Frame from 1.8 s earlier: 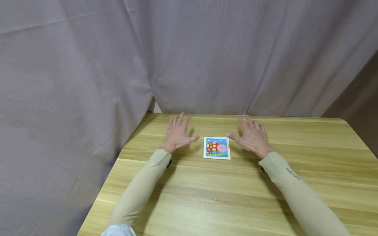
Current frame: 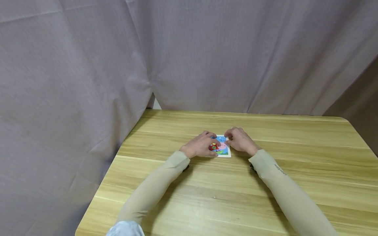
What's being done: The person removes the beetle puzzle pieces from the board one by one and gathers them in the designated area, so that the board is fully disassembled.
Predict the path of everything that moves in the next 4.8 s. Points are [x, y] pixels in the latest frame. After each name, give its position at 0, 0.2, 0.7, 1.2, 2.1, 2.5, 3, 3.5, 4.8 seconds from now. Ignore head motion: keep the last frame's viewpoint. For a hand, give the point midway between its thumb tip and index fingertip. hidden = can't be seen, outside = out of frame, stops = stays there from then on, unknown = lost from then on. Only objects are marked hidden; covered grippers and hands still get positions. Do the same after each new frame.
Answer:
blue sky corner puzzle piece: [223, 139] [223, 139] [223, 139] [222, 140] [223, 139] [225, 139] [234, 140] [244, 138] [258, 138]
left hand: [225, 150] [225, 151] [225, 152] [224, 152] [217, 147] stops
right hand: [231, 139] [230, 140] [231, 139] [229, 141] [229, 142] [232, 141] [242, 141] [251, 139] [266, 138]

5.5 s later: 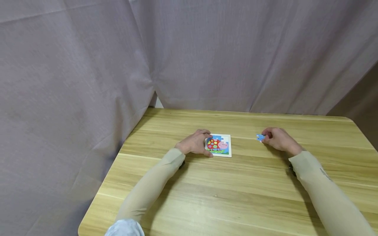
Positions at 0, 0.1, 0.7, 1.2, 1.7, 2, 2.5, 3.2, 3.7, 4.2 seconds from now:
pink beetle face puzzle piece: [224, 146] [224, 146] [224, 146] [225, 145] [224, 144] [224, 144] [225, 143] [224, 143] [230, 143] [242, 143]
right hand: [267, 137] [266, 136] [245, 141] [233, 145] [233, 145] [233, 145] [233, 144] [233, 144] [238, 144] [250, 144]

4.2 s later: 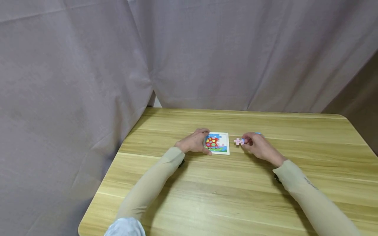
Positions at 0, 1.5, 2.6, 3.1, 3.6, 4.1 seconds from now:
pink beetle face puzzle piece: [240, 141] [259, 146] hidden [260, 145] stops
right hand: [248, 142] [267, 146] [252, 145] [237, 148] [229, 150] [230, 150]

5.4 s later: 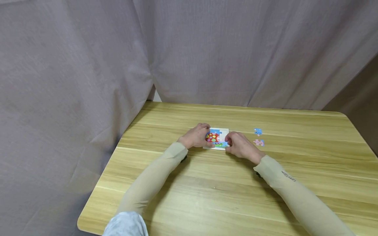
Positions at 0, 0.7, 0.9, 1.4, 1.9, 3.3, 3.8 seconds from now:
blue and green corner puzzle piece: [224, 144] [233, 144] [238, 145] [250, 148] [260, 152] [263, 155] [263, 155]
right hand: [232, 146] [241, 146] [246, 148] [258, 151] [267, 154] [264, 150] [248, 140]

